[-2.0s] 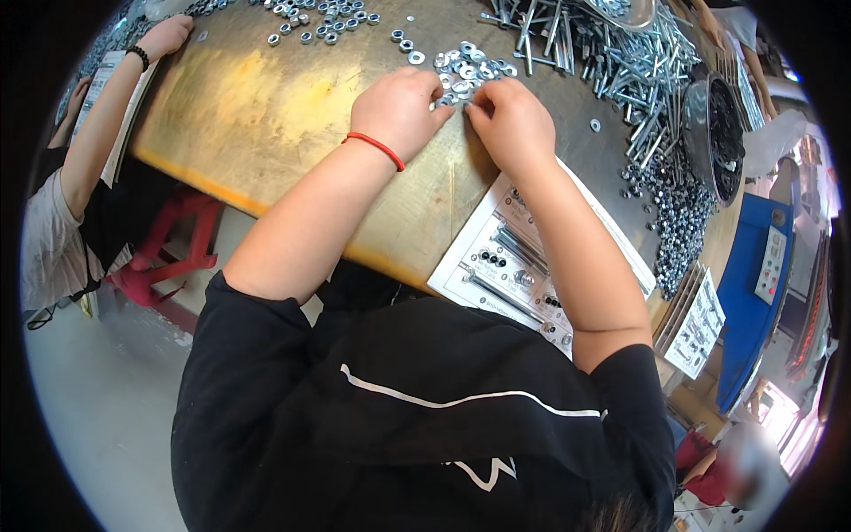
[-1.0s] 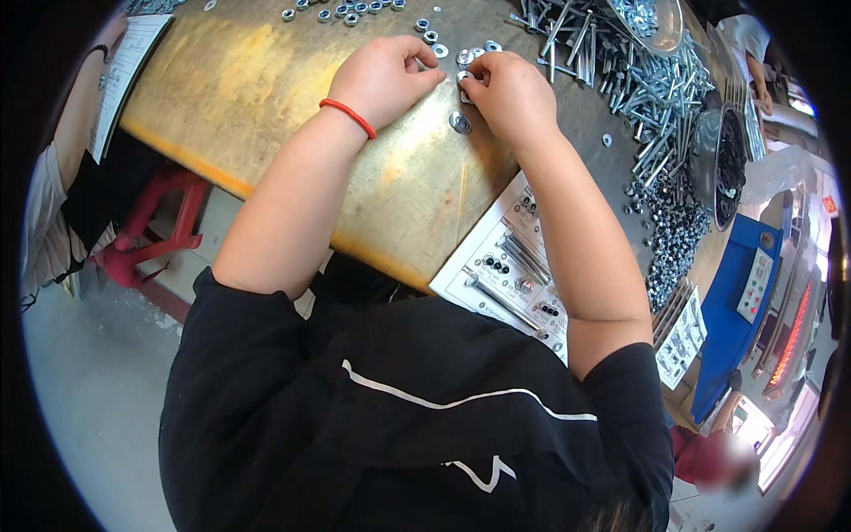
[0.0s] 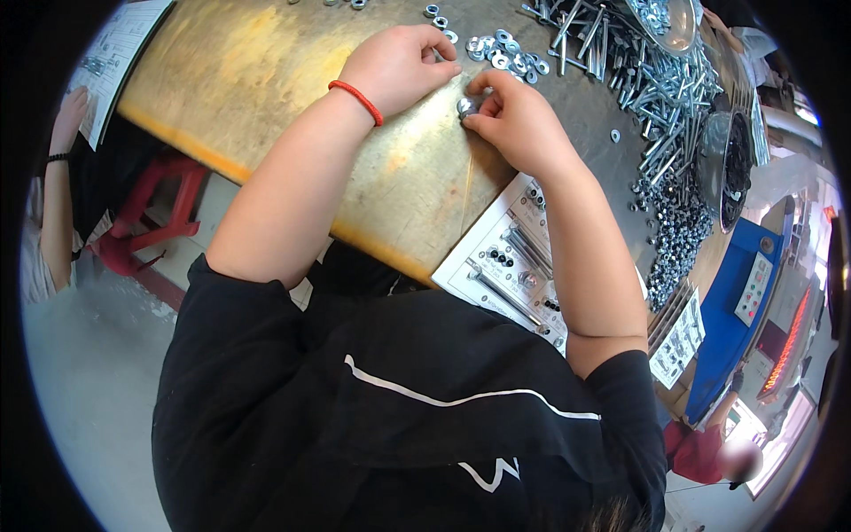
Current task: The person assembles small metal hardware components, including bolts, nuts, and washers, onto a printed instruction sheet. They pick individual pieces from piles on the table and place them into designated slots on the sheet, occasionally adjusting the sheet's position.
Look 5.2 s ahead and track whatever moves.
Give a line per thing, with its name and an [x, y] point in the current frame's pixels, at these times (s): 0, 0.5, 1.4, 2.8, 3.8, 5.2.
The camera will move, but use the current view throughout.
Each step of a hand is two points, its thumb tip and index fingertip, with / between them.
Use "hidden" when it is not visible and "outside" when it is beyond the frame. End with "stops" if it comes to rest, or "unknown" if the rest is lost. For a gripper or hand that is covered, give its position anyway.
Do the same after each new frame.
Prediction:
small stack of silver washers: [467, 108] [576, 241] [560, 317] [567, 321] stops
small stack of silver washers: hidden hidden hidden hidden [485, 104] [506, 250]
left hand: [453, 71]/[444, 63] [444, 59]/[439, 50] [549, 309]/[554, 301] [470, 235]/[467, 234] [476, 247]/[474, 248] [502, 233]/[502, 241]
right hand: [468, 121]/[473, 105] [573, 251]/[581, 244] [558, 323]/[567, 320] [539, 129]/[537, 110] [487, 116]/[489, 98] [519, 268]/[533, 260]

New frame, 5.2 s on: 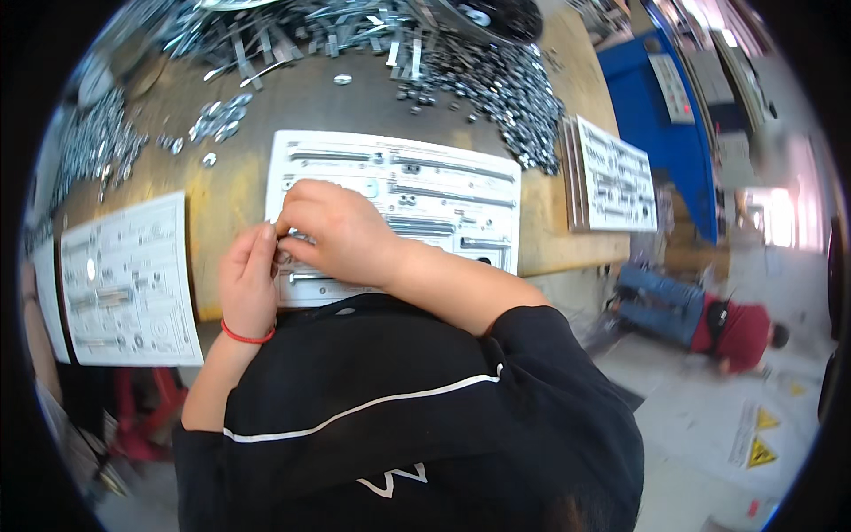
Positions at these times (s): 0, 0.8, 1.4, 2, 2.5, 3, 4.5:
printed hardware kit sheet: [396, 213] [396, 213] [396, 213] [396, 213] [396, 213] [388, 216] [579, 196]
small stack of silver washers: [281, 242] [489, 186] [497, 185] [497, 185] [497, 185] [497, 185] hidden
left hand: [272, 232]/[289, 237] [370, 237]/[369, 210] unknown
right hand: [291, 247]/[287, 233] [485, 191]/[491, 183] [517, 191]/[527, 182] [531, 210]/[536, 205] [533, 222]/[538, 215] [508, 259]/[519, 238] [646, 230]/[650, 224]

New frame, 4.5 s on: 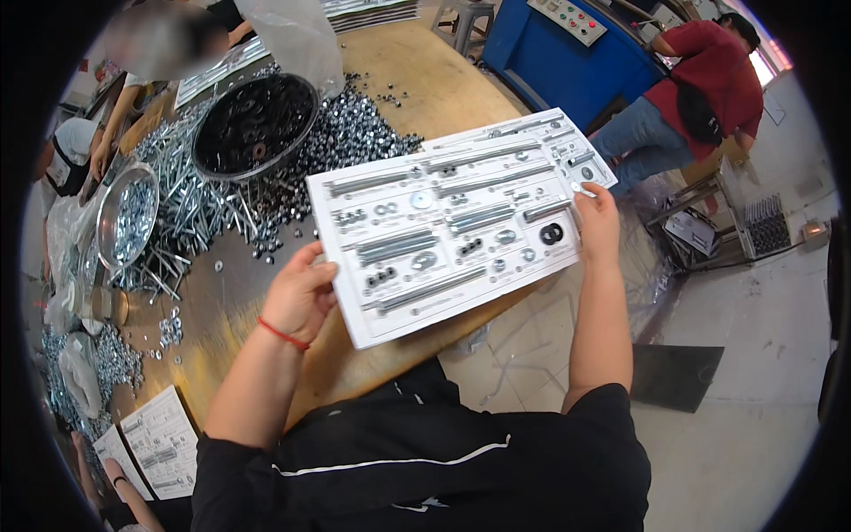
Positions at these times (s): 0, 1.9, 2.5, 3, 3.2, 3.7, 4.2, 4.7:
printed hardware kit sheet: [455, 226] [515, 162] [504, 173] stops
printed hardware kit sheet: [160, 446] [160, 446] [197, 427] [194, 429] [214, 406] [289, 345] [296, 340] [296, 340]
left hand: [331, 265]/[337, 243] [263, 323]/[254, 301] [169, 496]/[172, 499] [177, 491]/[175, 486] [197, 478]/[198, 476] [253, 434]/[246, 435] [185, 350]/[183, 347] [192, 348]/[187, 346]
right hand: [575, 196]/[581, 183] [464, 213]/[461, 207] [211, 399]/[191, 364] [215, 360]/[203, 332] [242, 306]/[233, 284] [359, 231]/[365, 206] [230, 294]/[226, 287] [194, 318]/[192, 313]

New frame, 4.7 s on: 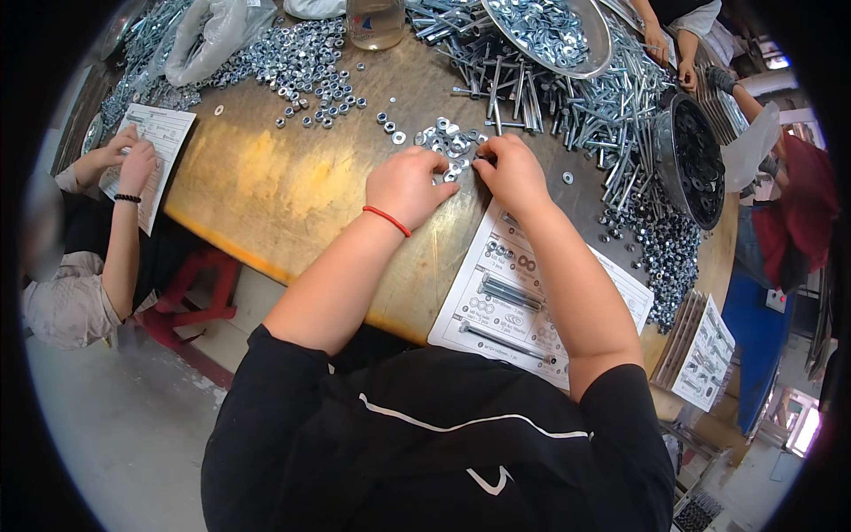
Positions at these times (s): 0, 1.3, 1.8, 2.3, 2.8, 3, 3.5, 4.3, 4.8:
small stack of silver washers: [459, 166] [512, 317] stops
small stack of silver washers: hidden hidden hidden [456, 167] [454, 191] [454, 187] [431, 225] [571, 343] [573, 346]
left hand: [450, 185]/[439, 171] [497, 320]/[501, 309] [478, 268]/[480, 251] [441, 158]/[436, 148] [425, 214]/[427, 205] [409, 228]/[410, 211] [394, 200]/[393, 191] [372, 179]/[369, 174] [376, 191]/[383, 178]
right hand: [479, 164]/[480, 155] [519, 331]/[520, 316] [525, 311]/[532, 293] [458, 171]/[468, 160] [473, 196]/[469, 185] [462, 190]/[456, 181] [436, 228]/[437, 221] [577, 347]/[573, 341] [557, 286]/[555, 274]

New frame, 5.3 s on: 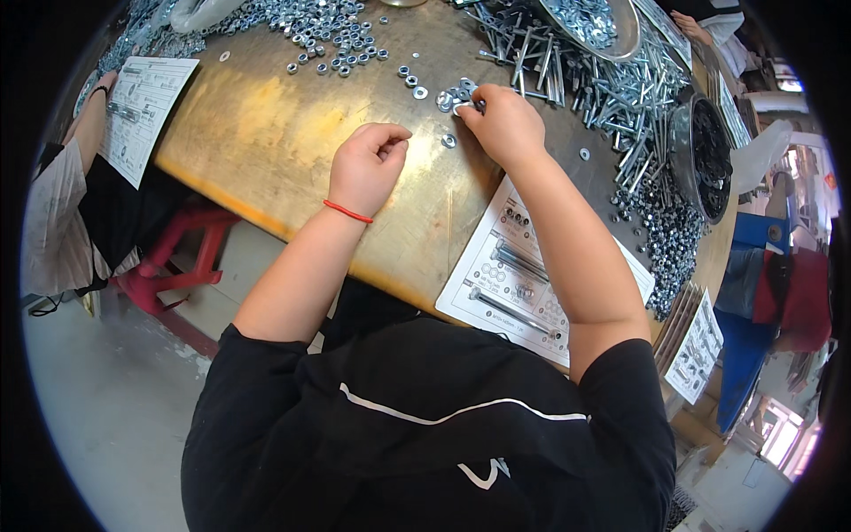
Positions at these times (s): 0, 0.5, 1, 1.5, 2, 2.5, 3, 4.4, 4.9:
small stack of silver washers: [465, 106] [589, 184] [627, 287] [627, 280] [630, 288] stops
silver socket wrench: hidden hidden hidden hidden hidden hidden outside [607, 339] [607, 339]
left hand: [406, 145]/[407, 138] [398, 147]/[399, 140] [385, 134]/[384, 127] [381, 135]/[380, 130] [447, 29]/[445, 19] [471, 1]/outside outside [434, 168]/[433, 139] [434, 175]/[432, 149]
right hand: [466, 111]/[475, 104] [586, 190]/[592, 190] [622, 292]/[631, 285] [627, 289]/[631, 282] [636, 301]/[642, 296] [629, 308]/[634, 303] [626, 302]/[630, 297] [688, 268]/[693, 261] [691, 173]/[697, 167]

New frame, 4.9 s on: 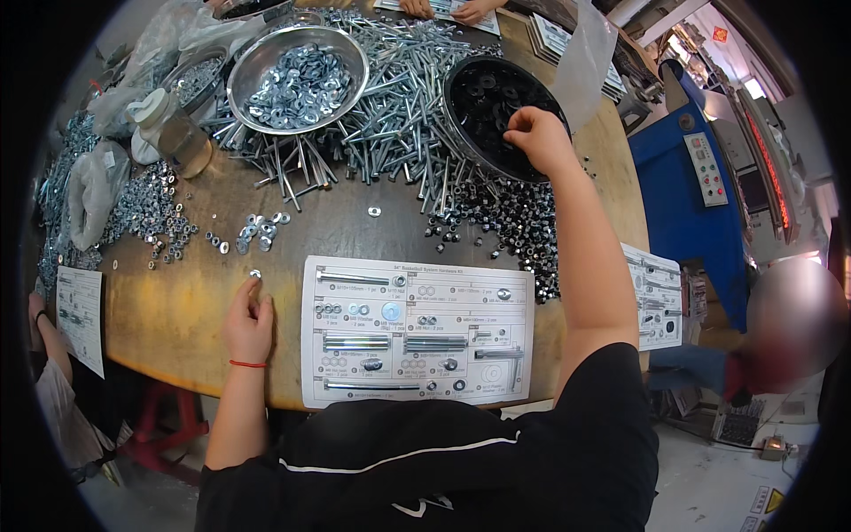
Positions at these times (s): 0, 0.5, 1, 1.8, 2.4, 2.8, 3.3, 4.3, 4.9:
black plastic washer: hidden [506, 135] [509, 133] [502, 364] [500, 396] stops
left hand: [266, 299]/[256, 280] [265, 298]/[257, 280] [265, 296]/[259, 281] [260, 290]/[255, 277] [317, 316]/[300, 286] [326, 329]/[317, 296] [437, 240]/[425, 230] [418, 224]/[417, 216] [428, 248]/[428, 225]
right hand: [505, 139]/[510, 129] [509, 133]/[517, 120] [510, 130]/[517, 125] [506, 356]/[510, 349] [530, 351]/[534, 341] [533, 372]/[536, 363] [485, 238]/[491, 238] [471, 245]/[471, 242] [459, 237]/[464, 232]

